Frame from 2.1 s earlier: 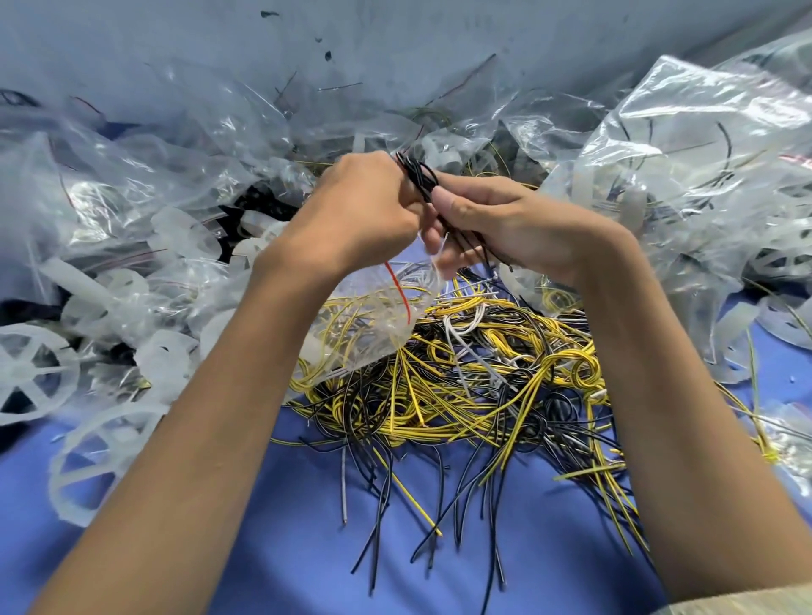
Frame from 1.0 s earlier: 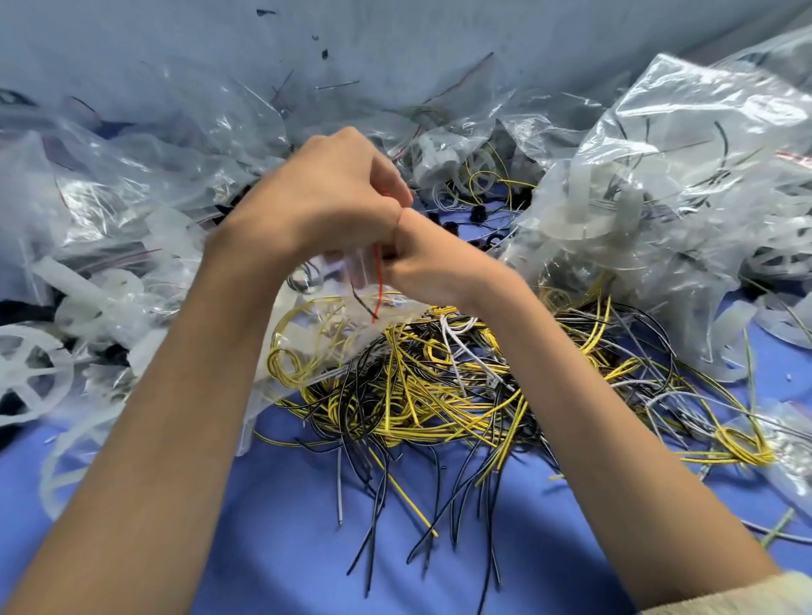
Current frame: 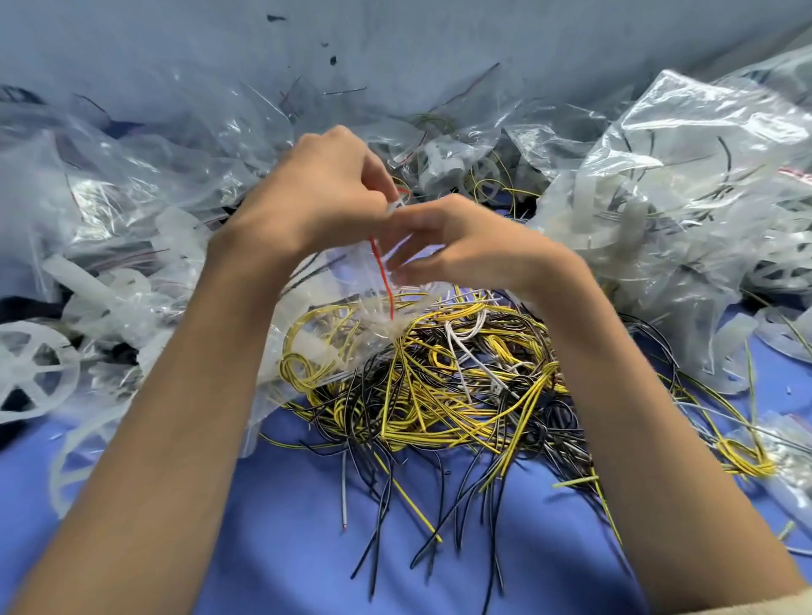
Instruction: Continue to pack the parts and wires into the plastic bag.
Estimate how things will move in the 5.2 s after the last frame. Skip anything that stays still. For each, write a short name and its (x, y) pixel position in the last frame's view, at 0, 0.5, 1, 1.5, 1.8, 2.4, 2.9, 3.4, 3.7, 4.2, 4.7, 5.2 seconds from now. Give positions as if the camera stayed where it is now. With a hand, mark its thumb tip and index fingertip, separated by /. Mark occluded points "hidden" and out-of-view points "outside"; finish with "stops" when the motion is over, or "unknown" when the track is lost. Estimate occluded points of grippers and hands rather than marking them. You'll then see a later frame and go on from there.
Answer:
clear zip bag with red seal and parts: (330, 311) (329, 308) (333, 307) (330, 313) (340, 322) (346, 327) (349, 327) (347, 325) (345, 329) (339, 317) (336, 319) (322, 304)
knotted black wire bundle: hidden hidden (434, 331) (434, 293) (459, 276) (454, 242) (449, 230) (453, 214) (493, 169) (475, 198) (442, 202) (420, 234)
left hand: (369, 197)/(405, 202) (333, 201)/(381, 198) (335, 208)/(390, 206) (341, 206)/(400, 219) (402, 223)/(413, 238) (454, 250)/(450, 254) (450, 250)/(438, 263) (459, 268)/(433, 269) (447, 278)/(438, 276) (412, 232)/(424, 234) (384, 229)/(424, 236) (379, 201)/(435, 187)
right hand: (396, 282)/(370, 254) (443, 318)/(442, 308) (417, 354)/(417, 331) (433, 294)/(437, 296) (432, 273)/(443, 267) (418, 226)/(425, 213) (424, 274)/(444, 275) (428, 224)/(421, 252) (456, 174)/(447, 200) (448, 209)/(453, 251) (457, 219)/(456, 244) (442, 206)/(436, 260)

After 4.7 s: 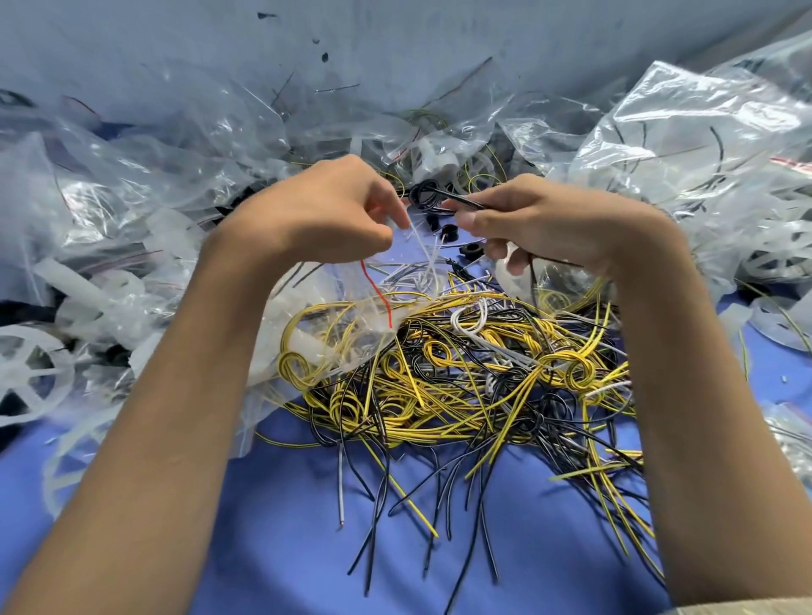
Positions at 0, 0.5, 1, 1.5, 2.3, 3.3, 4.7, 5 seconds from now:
clear zip bag with red seal and parts: (330, 317) (314, 302) (313, 301) (317, 301) (326, 310) (341, 321) (334, 320) (328, 317)
knotted black wire bundle: (434, 198) (412, 230) (446, 252) (459, 266) hidden hidden hidden hidden
coiled light grey wire: (469, 318) (469, 318) (469, 318) (469, 318) (467, 313) (445, 210) (409, 202) (408, 219)
left hand: (376, 225)/(416, 231) (369, 197)/(425, 182) (352, 192)/(401, 193) (337, 189)/(381, 185) (362, 203)/(402, 212) (438, 236)/(422, 250) (384, 216)/(374, 241) (403, 218)/(412, 205)
right hand: (449, 214)/(448, 239) (433, 202)/(429, 256) (462, 248)/(442, 235) (482, 260)/(487, 232) (444, 316)/(433, 313) (470, 200)/(447, 178) (424, 185)/(405, 213) (423, 207)/(406, 229)

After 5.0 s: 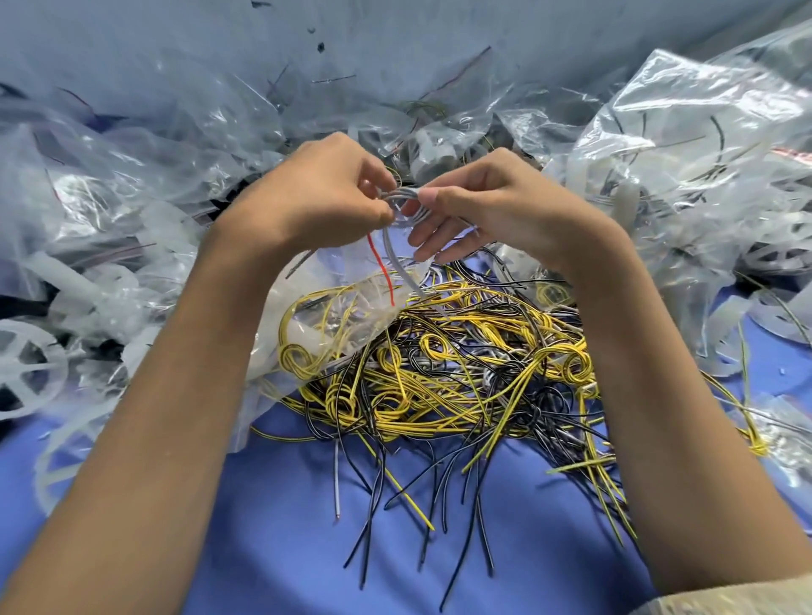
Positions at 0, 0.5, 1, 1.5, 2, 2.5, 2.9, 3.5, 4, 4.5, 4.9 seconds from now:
clear zip bag with red seal and parts: (324, 311) (326, 314) (327, 313) (330, 306) (324, 311) (320, 302) (313, 298) (314, 295) (333, 309) (342, 304) (341, 310)
knotted black wire bundle: (301, 264) (307, 266) (313, 268) (315, 264) (301, 264) (288, 264) (280, 266) (279, 265) hidden hidden hidden
coiled light grey wire: (402, 211) (345, 288) (344, 322) hidden hidden hidden hidden hidden hidden hidden hidden
knotted black wire bundle: hidden hidden hidden hidden hidden hidden (465, 344) (455, 302) (447, 231) (447, 200) (437, 195)
left hand: (399, 210)/(408, 196) (397, 202)/(440, 198) (400, 203)/(437, 202) (394, 201)/(436, 202) (394, 197)/(437, 201) (361, 198)/(405, 210) (347, 196)/(389, 210) (345, 190)/(386, 202) (382, 199)/(396, 221) (432, 196)/(432, 234) (440, 217)/(401, 232)
right hand: (419, 199)/(402, 221) (350, 295)/(345, 307) (348, 342)/(332, 308) (379, 267)/(382, 269) (340, 297)/(326, 299) (450, 253)/(434, 268) (444, 325)/(446, 314) (439, 289)/(428, 279) (459, 211)/(450, 225) (450, 177)/(449, 193) (444, 174)/(442, 186)

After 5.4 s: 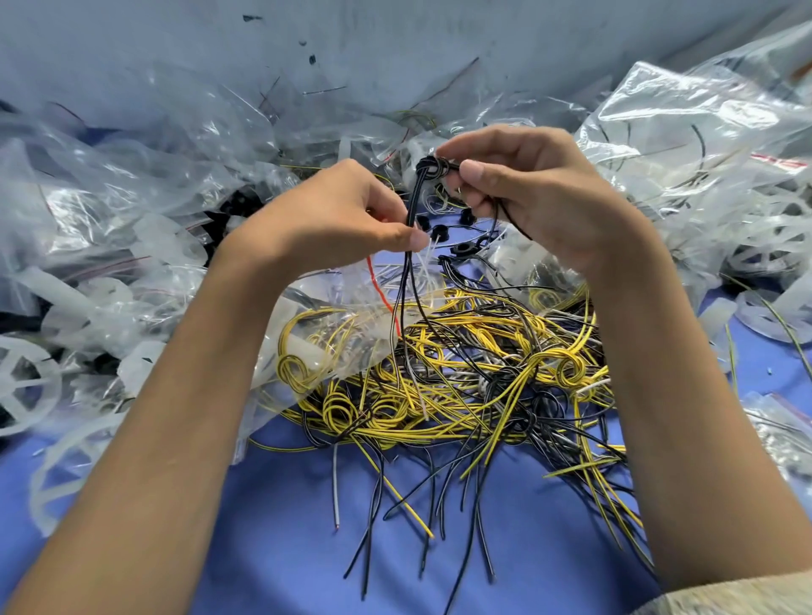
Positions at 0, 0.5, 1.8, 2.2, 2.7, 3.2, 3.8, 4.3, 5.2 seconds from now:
clear zip bag with red seal and parts: (336, 320) (335, 315) (308, 304) (307, 303) (319, 279) (359, 220) (365, 244) (392, 256) (377, 162)
knotted black wire bundle: hidden hidden (277, 277) (276, 278) (317, 241) (361, 201) (322, 253) (342, 266) (333, 131)
knotted black wire bundle: (429, 178) (430, 183) (422, 286) hidden hidden hidden hidden hidden hidden
left hand: (432, 237)/(391, 254) (438, 209)/(404, 234) (337, 195)/(377, 205) (332, 192)/(369, 198) (374, 158)/(405, 137) (360, 111)/(349, 134) (368, 208)/(344, 210) (367, 154)/(369, 212) (337, 141)/(317, 145)
right hand: (458, 175)/(439, 159) (432, 201)/(410, 233) (428, 283)/(425, 252) (380, 323)/(402, 316) (362, 303)/(345, 240) (427, 162)/(426, 194) (446, 212)/(433, 185) (479, 214)/(455, 197) (458, 182)/(439, 156)

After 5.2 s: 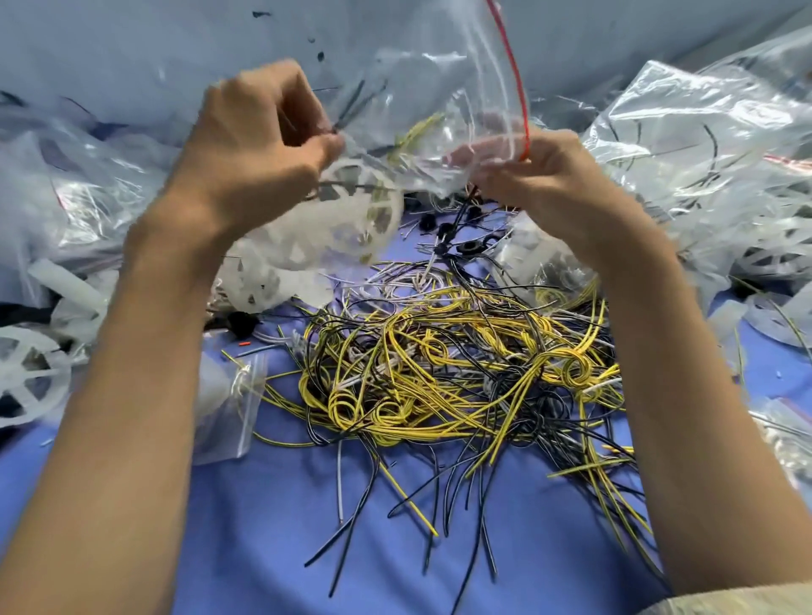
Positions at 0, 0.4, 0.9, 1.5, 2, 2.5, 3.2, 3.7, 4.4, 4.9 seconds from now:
clear zip bag with red seal and parts: (387, 158) (392, 263) (385, 259) (328, 280) (331, 303) (338, 304) (327, 302) (334, 307) (332, 308) (336, 314)
knotted black wire bundle: (343, 127) (354, 292) (353, 293) hidden hidden hidden hidden hidden hidden hidden
coiled light grey wire: (358, 377) (358, 377) (358, 377) (358, 377) (358, 377) (383, 362) (432, 246) (490, 198) (440, 209) (393, 278)
left hand: (346, 137)/(326, 140) (364, 213)/(367, 208) (347, 217)/(336, 228) (365, 142)/(345, 158) (401, 233)/(388, 236) (381, 237)/(395, 241) (370, 231)/(412, 242) (385, 247)/(421, 250) (404, 246)/(424, 231) (420, 249)/(422, 260)
right hand: (467, 179)/(448, 154) (496, 226)/(478, 230) (487, 245)/(465, 240) (441, 262)/(413, 231) (432, 309)/(418, 312) (405, 366)/(400, 331) (420, 243)/(422, 241) (473, 159)/(488, 173) (425, 194)/(423, 195) (394, 286)/(388, 297)

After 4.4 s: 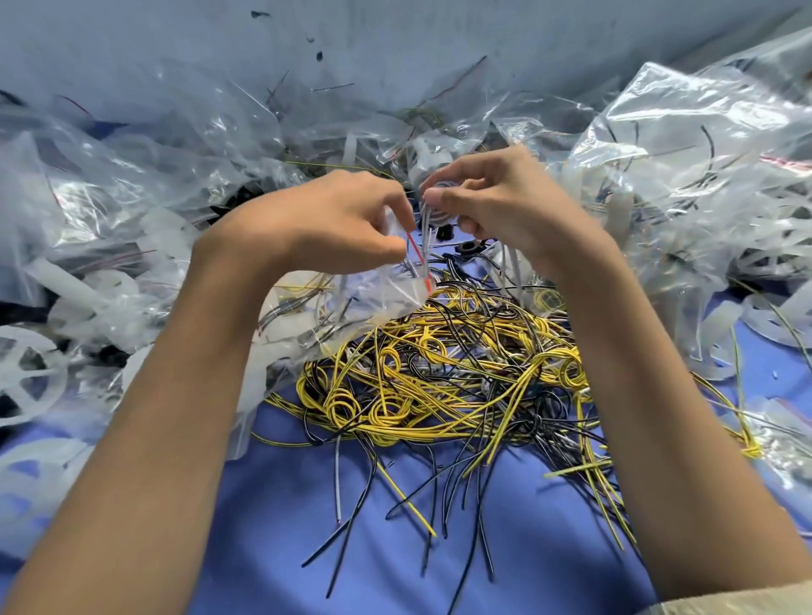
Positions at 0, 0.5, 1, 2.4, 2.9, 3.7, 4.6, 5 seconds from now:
clear zip bag with red seal and parts: (330, 308) (333, 314) (322, 318) (306, 312) (306, 304) (300, 285) (306, 286) (336, 274)
coiled light grey wire: (438, 209) (390, 278) (307, 299) (277, 311) (262, 315) (264, 309) (264, 312) (297, 305)
left hand: (402, 246)/(422, 231) (418, 249)/(420, 260) (390, 256)/(397, 273) (378, 251)/(401, 280) (376, 229)/(395, 256) (354, 192)/(360, 211) (394, 187)/(399, 202) (420, 201)/(445, 114)
right hand: (423, 194)/(421, 195) (392, 286)/(386, 297) (370, 285)/(358, 304) (377, 283)/(376, 291) (411, 232)/(399, 245) (467, 308)/(446, 298) (393, 259)/(373, 229) (441, 227)/(450, 218)

